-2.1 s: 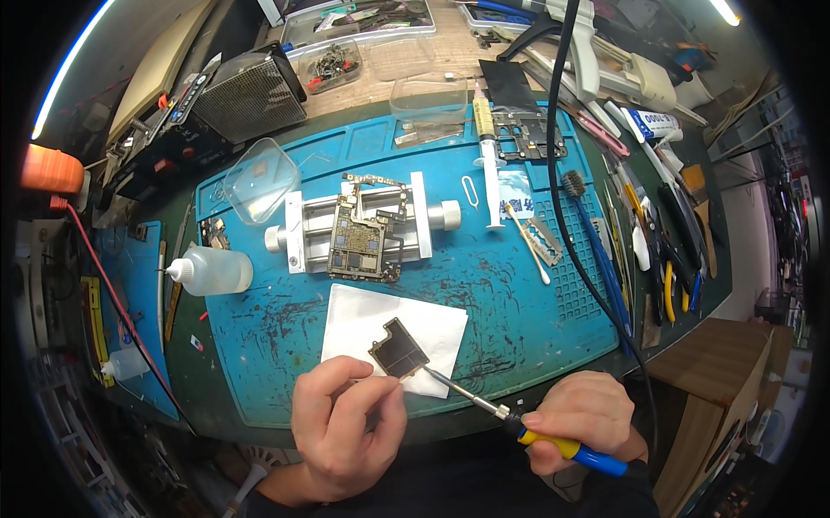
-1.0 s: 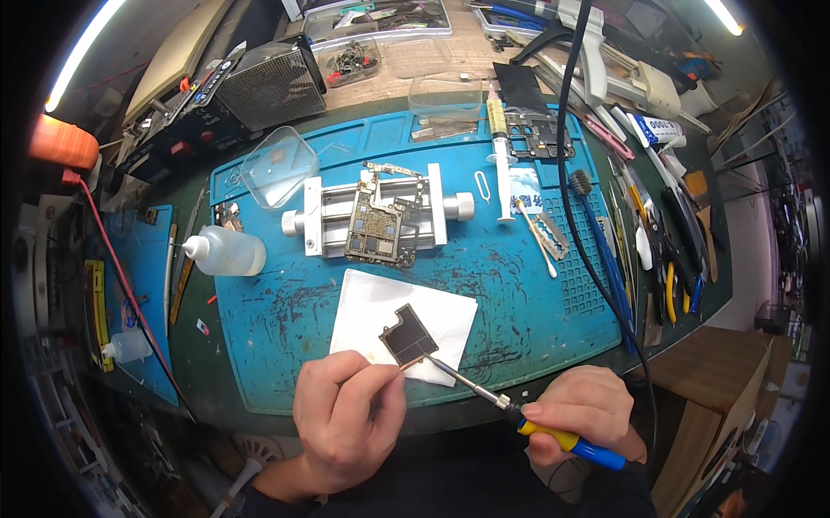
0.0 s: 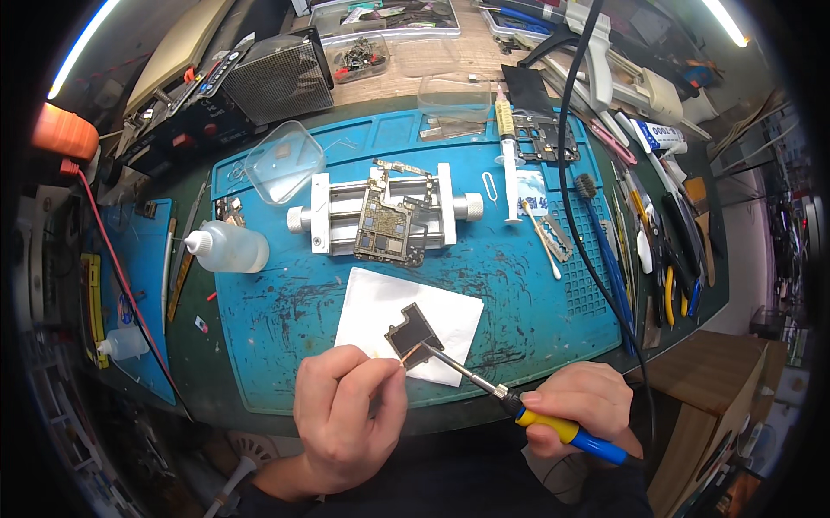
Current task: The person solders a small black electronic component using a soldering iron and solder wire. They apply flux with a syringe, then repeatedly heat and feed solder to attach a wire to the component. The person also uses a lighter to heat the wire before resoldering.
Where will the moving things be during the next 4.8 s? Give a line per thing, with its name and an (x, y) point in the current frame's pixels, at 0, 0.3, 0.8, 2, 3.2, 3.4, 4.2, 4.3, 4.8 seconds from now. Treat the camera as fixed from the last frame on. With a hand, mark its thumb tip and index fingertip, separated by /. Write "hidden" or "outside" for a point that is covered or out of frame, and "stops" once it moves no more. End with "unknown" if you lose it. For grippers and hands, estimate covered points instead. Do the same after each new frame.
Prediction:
spool of copper solder wick: (373, 400) (376, 398) (376, 393) (362, 384) (364, 389) (368, 394) (362, 400) (366, 399) (351, 407)
left hand: (392, 372)/(389, 364) (386, 369)/(387, 363) (393, 366)/(390, 356) (379, 371)/(363, 341) (384, 372)/(370, 349) (386, 375)/(379, 352) (379, 383)/(371, 353) (379, 382)/(373, 352) (359, 387)/(355, 358)
right hand: (513, 428)/(522, 399) (515, 425)/(524, 396) (520, 420)/(528, 395) (517, 414)/(528, 385) (526, 415)/(535, 388) (529, 419)/(536, 396) (524, 430)/(531, 407) (525, 429)/(532, 407) (515, 436)/(521, 411)

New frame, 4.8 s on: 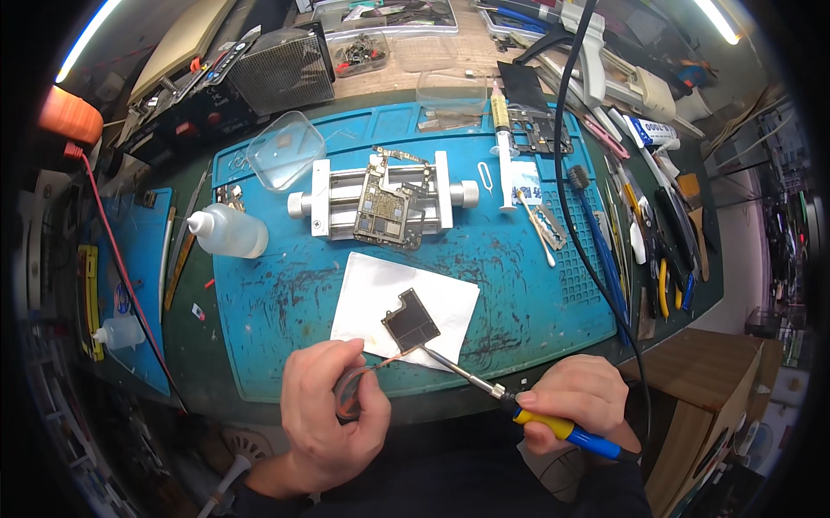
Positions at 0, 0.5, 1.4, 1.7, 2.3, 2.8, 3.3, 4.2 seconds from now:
blue and yellow soldering iron: (520, 412) (523, 410) (516, 411) (518, 410) (513, 412) (505, 414) (515, 412) (502, 414)
left hand: (358, 374)/(354, 342) (363, 376)/(355, 340) (354, 374)/(344, 339) (354, 372)/(348, 334) (354, 368)/(372, 329) (353, 375)/(346, 328) (358, 369)/(358, 326) (348, 375)/(337, 326)
right hand: (513, 423)/(520, 398) (515, 424)/(520, 399) (507, 425)/(513, 403) (508, 421)/(515, 399) (504, 421)/(513, 400) (496, 422)/(504, 400) (506, 418)/(514, 399) (493, 424)/(501, 401)

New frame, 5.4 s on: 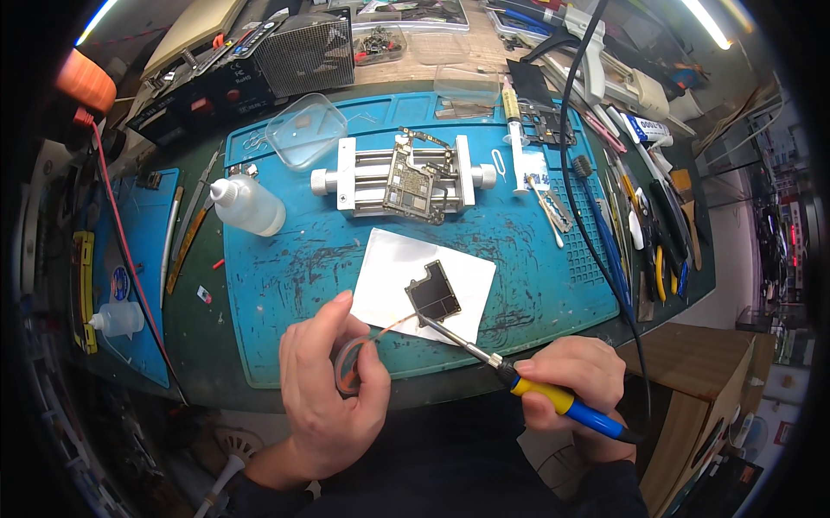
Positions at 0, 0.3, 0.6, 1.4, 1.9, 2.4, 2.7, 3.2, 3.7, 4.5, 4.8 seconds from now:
blue and yellow soldering iron: (517, 383) (518, 384) (540, 385) (495, 314) (538, 291) (589, 301) (585, 316) (577, 375) (547, 387) (533, 391) (525, 398)
spool of copper solder wick: (349, 365) (350, 364) (344, 373) (341, 305) (317, 297) (298, 330) (352, 358) (361, 365) (362, 368) (364, 374) (370, 370)
small black circuit board: (433, 294) (434, 292) (435, 293) (434, 290) (429, 298) (412, 302) stops
folded white tissue: (421, 286) (421, 286) (421, 286) (421, 282) (413, 302) (404, 312) stops
left hand: (361, 353)/(342, 297) (362, 348)/(341, 294) (364, 352)/(356, 315) (373, 295)/(371, 257) (354, 293)/(345, 270) (326, 317)/(317, 303) (379, 337)/(379, 328) (382, 338)/(385, 330) (381, 339)/(383, 334) (381, 342)/(386, 336) (377, 345)/(389, 339)
right hand: (510, 393)/(518, 366) (512, 392)/(518, 365) (528, 405)/(541, 366) (482, 348)/(469, 326) (503, 328)/(521, 306) (541, 350)/(573, 300) (539, 371)/(574, 315) (554, 432)/(577, 359) (534, 396)/(546, 367) (529, 395)/(531, 373) (522, 401)/(525, 382)

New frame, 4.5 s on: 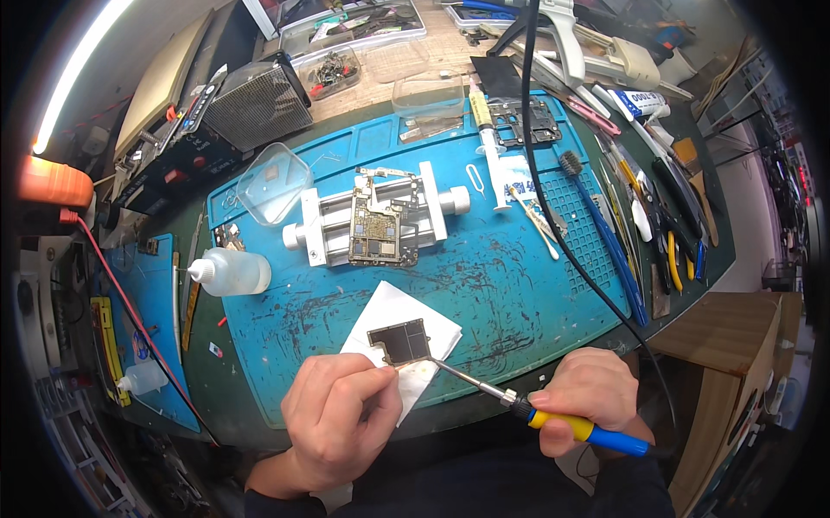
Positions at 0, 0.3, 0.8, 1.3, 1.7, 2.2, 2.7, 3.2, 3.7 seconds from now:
blue and yellow soldering iron: (534, 416) (528, 422) (528, 422) (526, 425) (526, 422) (526, 423) (524, 423) stops

